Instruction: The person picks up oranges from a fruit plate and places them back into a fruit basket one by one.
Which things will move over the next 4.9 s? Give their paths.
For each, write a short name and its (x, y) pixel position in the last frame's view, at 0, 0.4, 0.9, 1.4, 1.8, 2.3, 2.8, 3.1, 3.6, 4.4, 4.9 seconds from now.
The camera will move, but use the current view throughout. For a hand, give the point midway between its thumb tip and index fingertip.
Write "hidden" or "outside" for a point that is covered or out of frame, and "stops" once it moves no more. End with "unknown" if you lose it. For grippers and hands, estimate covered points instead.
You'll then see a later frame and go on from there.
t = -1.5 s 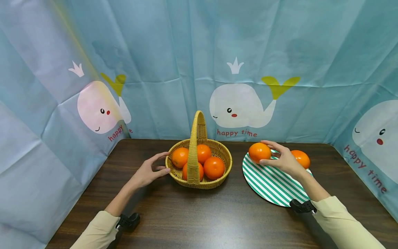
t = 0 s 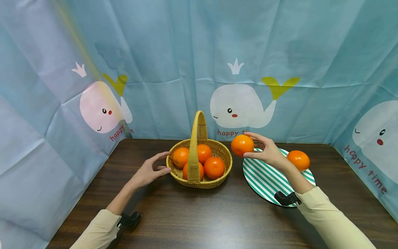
orange: (242, 145) (235, 144) (225, 145) (219, 146) stops
right hand: (242, 144) (234, 143) (222, 144) (217, 146) (224, 144) (242, 148) (258, 149) (273, 145) (297, 143) (301, 154) (297, 158)

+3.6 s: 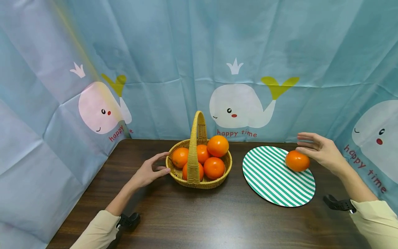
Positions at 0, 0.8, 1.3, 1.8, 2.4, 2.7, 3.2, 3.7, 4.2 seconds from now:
orange: (297, 160) (297, 160) (297, 161) (294, 154) (275, 148) (261, 148) (237, 150) (216, 160) hidden
right hand: (296, 143) (300, 153) (297, 158) (294, 151) (276, 145) (262, 147) (237, 148) (215, 161) unknown

